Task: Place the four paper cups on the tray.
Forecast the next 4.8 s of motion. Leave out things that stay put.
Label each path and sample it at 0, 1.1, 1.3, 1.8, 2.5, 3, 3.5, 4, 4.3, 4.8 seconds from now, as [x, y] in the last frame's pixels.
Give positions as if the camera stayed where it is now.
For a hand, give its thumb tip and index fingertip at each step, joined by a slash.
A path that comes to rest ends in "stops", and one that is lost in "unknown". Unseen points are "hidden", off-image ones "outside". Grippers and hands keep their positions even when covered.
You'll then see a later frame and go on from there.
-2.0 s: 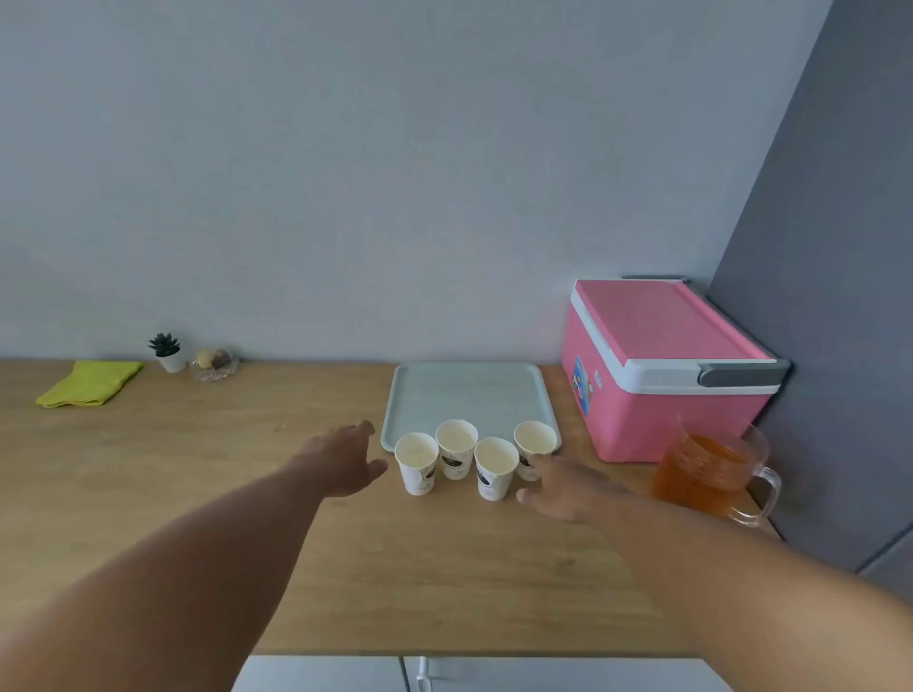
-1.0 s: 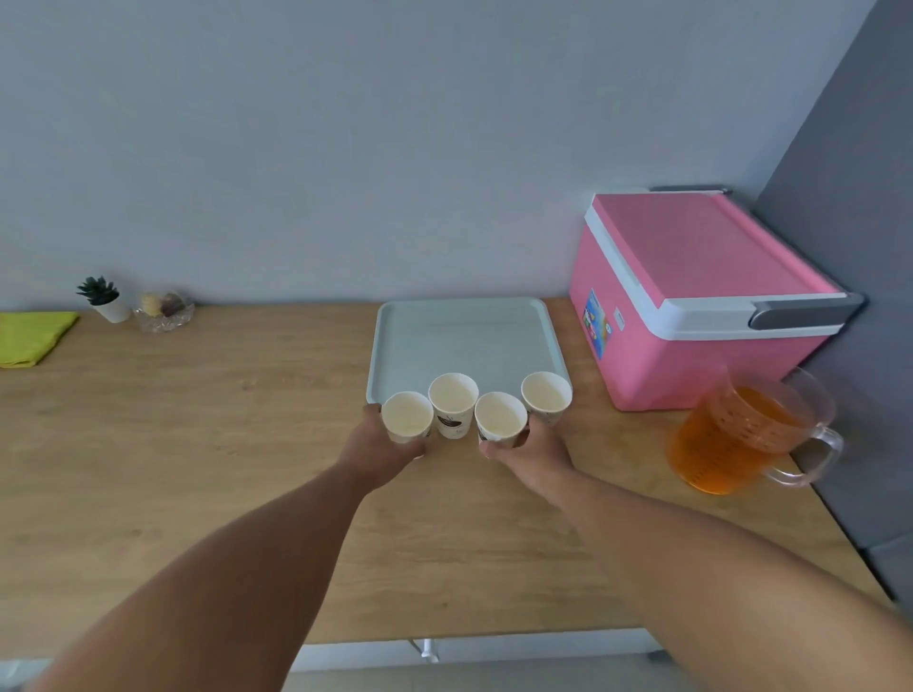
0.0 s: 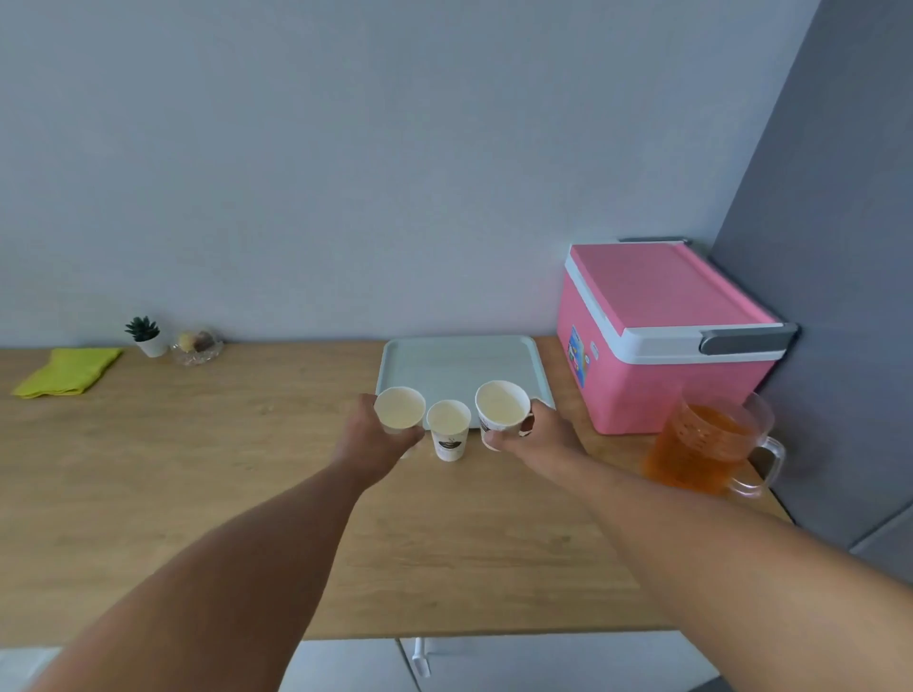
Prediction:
white paper cup: [401, 415] [416, 338] [422, 341] [434, 336] [438, 342] stops
white paper cup: [449, 429] [449, 429] [449, 429] [449, 429] [449, 429] [449, 429] [449, 429] [451, 419] [433, 385] [437, 372]
white paper cup: [501, 411] [486, 339] [484, 340] [481, 334] [481, 341] stops
white paper cup: [526, 422] [526, 422] [526, 422] [526, 422] [526, 422] [526, 422] [526, 422] [523, 418] [501, 392] [491, 375]
left hand: [424, 428]/[385, 405] [434, 348]/[405, 333] [437, 350]/[410, 337] [449, 345]/[422, 334] [451, 358]/[423, 341] [412, 386]/[398, 370] [420, 446]/[418, 405] [460, 442]/[447, 407] [448, 403]/[428, 381] [451, 390]/[428, 365]
right hand: [485, 434]/[509, 417] [471, 351]/[495, 347] [471, 352]/[493, 350] [470, 348]/[486, 343] [471, 356]/[495, 349] [499, 353]/[517, 354] [524, 404]/[540, 385] [510, 435]/[524, 407] [487, 400]/[504, 381] [475, 384]/[493, 365]

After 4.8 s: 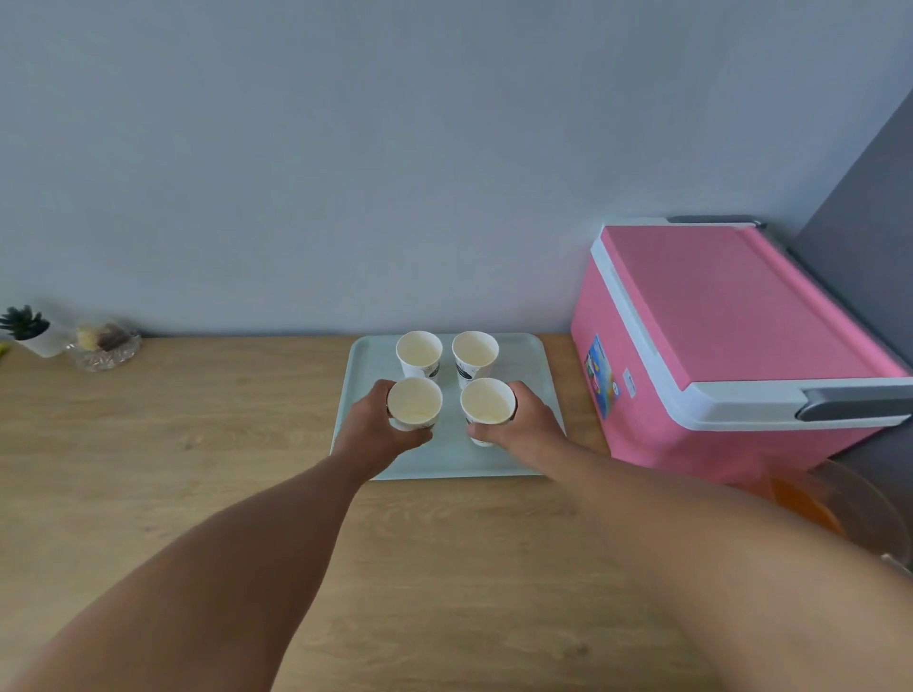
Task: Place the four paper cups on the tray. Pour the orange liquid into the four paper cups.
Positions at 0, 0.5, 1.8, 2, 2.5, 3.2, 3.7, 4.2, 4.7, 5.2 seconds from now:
clear measuring pitcher: [820, 507] [820, 507] [820, 507] [820, 507] [820, 507] [787, 549] [781, 554] [725, 558] [598, 546] [498, 519]
left hand: [434, 436]/[404, 396] [439, 433]/[406, 398] [470, 532]/[472, 511] [525, 542]/[527, 517] [694, 538]/[668, 541] [734, 479]/[715, 488] [728, 482]/[720, 494] [667, 480]/[675, 498] [531, 485]/[550, 499] [433, 460]/[456, 478]
right hand: [466, 429]/[492, 395] [458, 430]/[484, 399] [586, 567]/[624, 547] [672, 602]/[707, 585] [911, 649]/[891, 660] outside/[878, 597] [883, 585]/[869, 620] [817, 572]/[810, 616] [669, 539]/[675, 600] [556, 509]/[545, 562]

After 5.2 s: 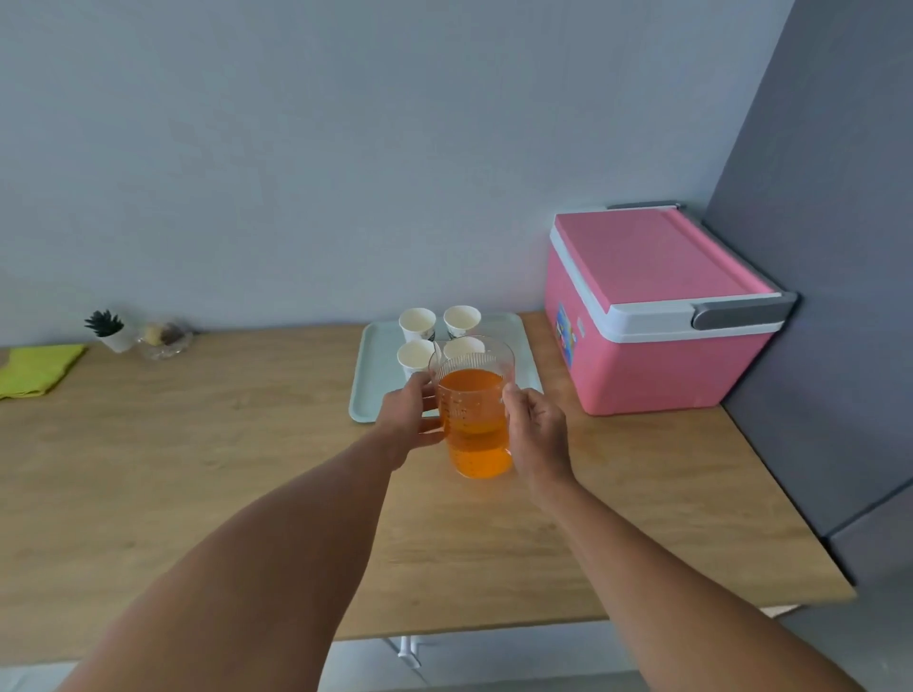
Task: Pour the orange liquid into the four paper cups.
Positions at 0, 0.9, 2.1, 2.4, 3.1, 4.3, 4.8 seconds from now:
white paper cup: [417, 360] [417, 360] [417, 360] [417, 360] [417, 362] [419, 397] [414, 404]
clear measuring pitcher: [475, 408] [490, 419] [490, 431] [480, 416] [455, 426] [449, 456] [452, 458]
left hand: [426, 372]/[445, 391] [469, 354]/[484, 378] [450, 368]/[457, 393] [389, 398]/[380, 396] [419, 380]/[401, 355] [426, 416]/[413, 386] [423, 425]/[406, 394]
right hand: [510, 384]/[505, 421] [534, 401]/[511, 429] [541, 401]/[548, 395] [528, 392]/[535, 385] [498, 407]/[508, 397] [472, 393]/[474, 384] [462, 384]/[466, 381]

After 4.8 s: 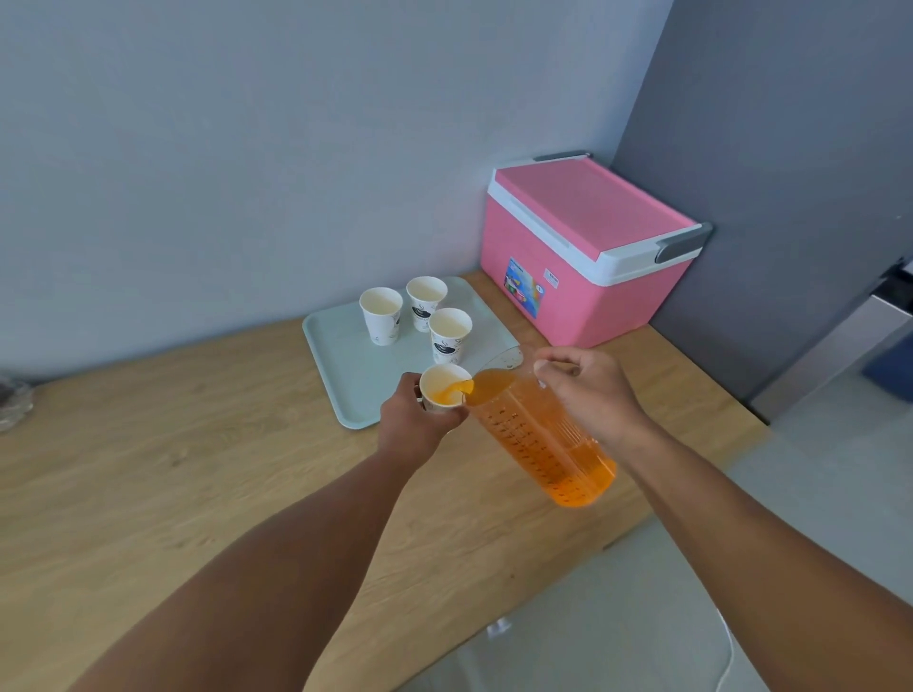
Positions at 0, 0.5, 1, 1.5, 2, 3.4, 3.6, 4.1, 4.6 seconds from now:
white paper cup: [445, 390] [445, 391] [438, 387] [434, 382] [430, 364] [403, 342] stops
clear measuring pitcher: [542, 429] [542, 424] [536, 420] [532, 414] [515, 416] [518, 391] [521, 391] [532, 390] [545, 384]
left hand: [470, 408]/[432, 382] [471, 409]/[431, 383] [464, 404]/[427, 379] [457, 398]/[422, 374] [454, 375]/[417, 357] [424, 351]/[390, 331] [425, 362]/[382, 342] [439, 401]/[411, 388] [483, 367]/[434, 356]
right hand: [539, 354]/[536, 350] [532, 350]/[529, 341] [524, 346]/[521, 341] [521, 342]/[519, 337] [526, 348]/[520, 345] [555, 349]/[554, 335] [558, 350]/[559, 339] [570, 347]/[569, 335] [584, 342]/[585, 330]

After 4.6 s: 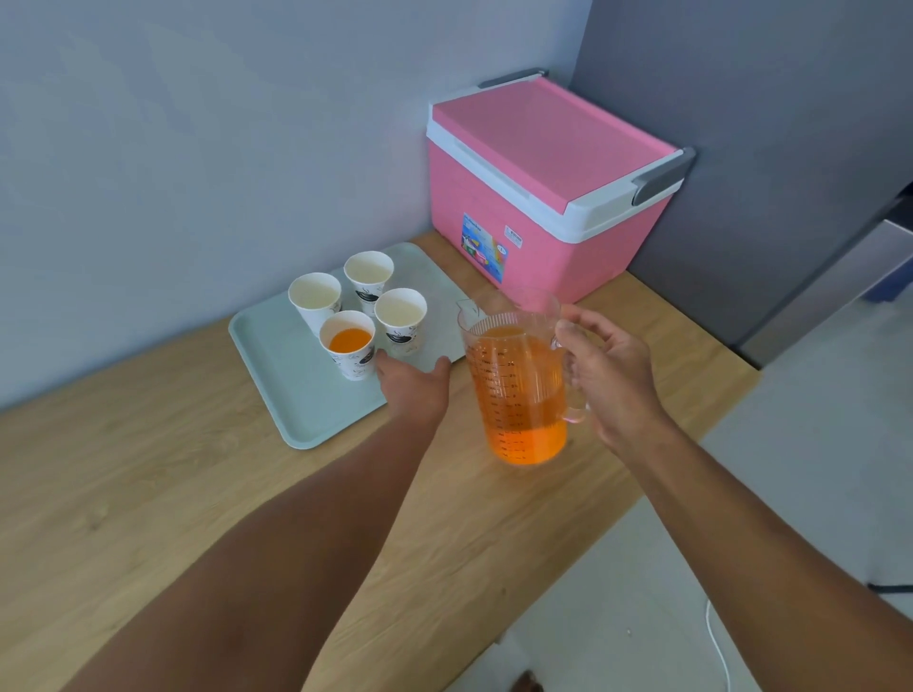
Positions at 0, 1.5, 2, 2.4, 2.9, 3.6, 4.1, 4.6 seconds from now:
white paper cup: [402, 320] [423, 336] [420, 365] [427, 373] [440, 374] [436, 383] [432, 385] [428, 386]
clear measuring pitcher: [516, 381] [507, 373] [511, 410] [529, 420] [545, 421] [540, 430] stops
left hand: [444, 356]/[387, 348] [448, 349]/[409, 345] [446, 379]/[405, 360] [453, 387]/[411, 367] [468, 387]/[425, 369] [462, 397]/[421, 378] [459, 398]/[418, 381] [455, 401]/[416, 385]
right hand: [558, 326]/[557, 310] [536, 316]/[532, 305] [524, 339]/[518, 327] [527, 335]/[521, 325] [537, 333]/[532, 322] [529, 341]/[525, 331] [520, 342]/[518, 333] [519, 343]/[515, 331]

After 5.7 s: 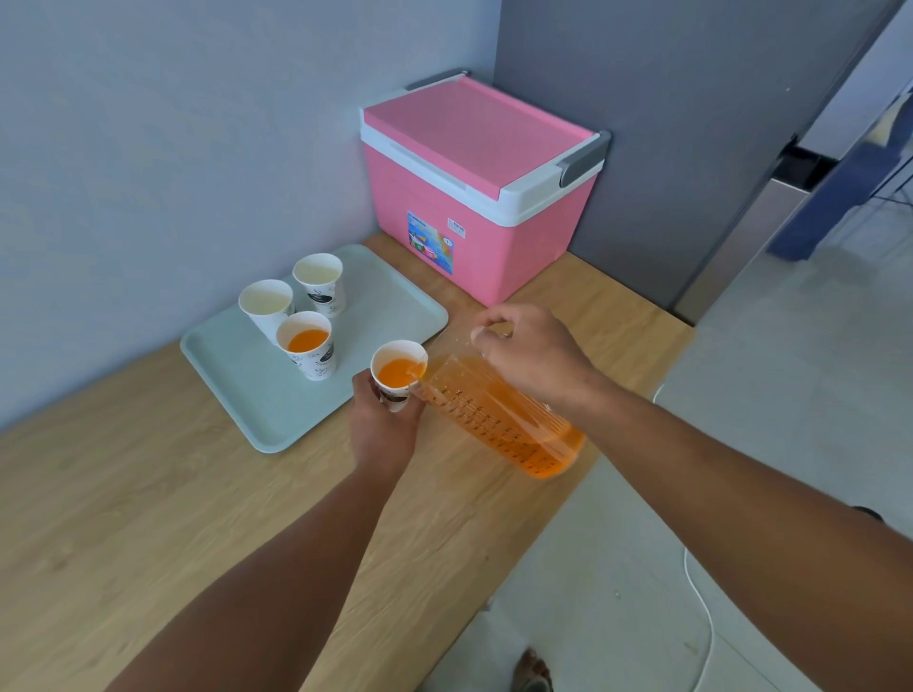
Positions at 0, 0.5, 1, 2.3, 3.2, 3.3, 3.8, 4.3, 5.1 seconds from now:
white paper cup: [398, 372] [400, 370] [400, 351] [361, 311] stops
clear measuring pitcher: [502, 407] [505, 403] [488, 401] [481, 331] [473, 342] [471, 347] [450, 359] [445, 363] [457, 380]
left hand: [425, 387]/[384, 373] [427, 381]/[388, 370] [425, 360]/[390, 353] [388, 317]/[344, 318] [401, 361]/[362, 349] [379, 386]/[352, 370] [234, 374]/[213, 366] [288, 328]/[237, 304] [296, 333]/[264, 294]
right hand: [477, 322]/[472, 315] [485, 317]/[481, 310] [502, 324]/[495, 323] [515, 276]/[510, 262] [506, 288]/[499, 272] [503, 293]/[497, 275] [484, 304]/[479, 288] [478, 308]/[475, 288] [489, 324]/[485, 305]

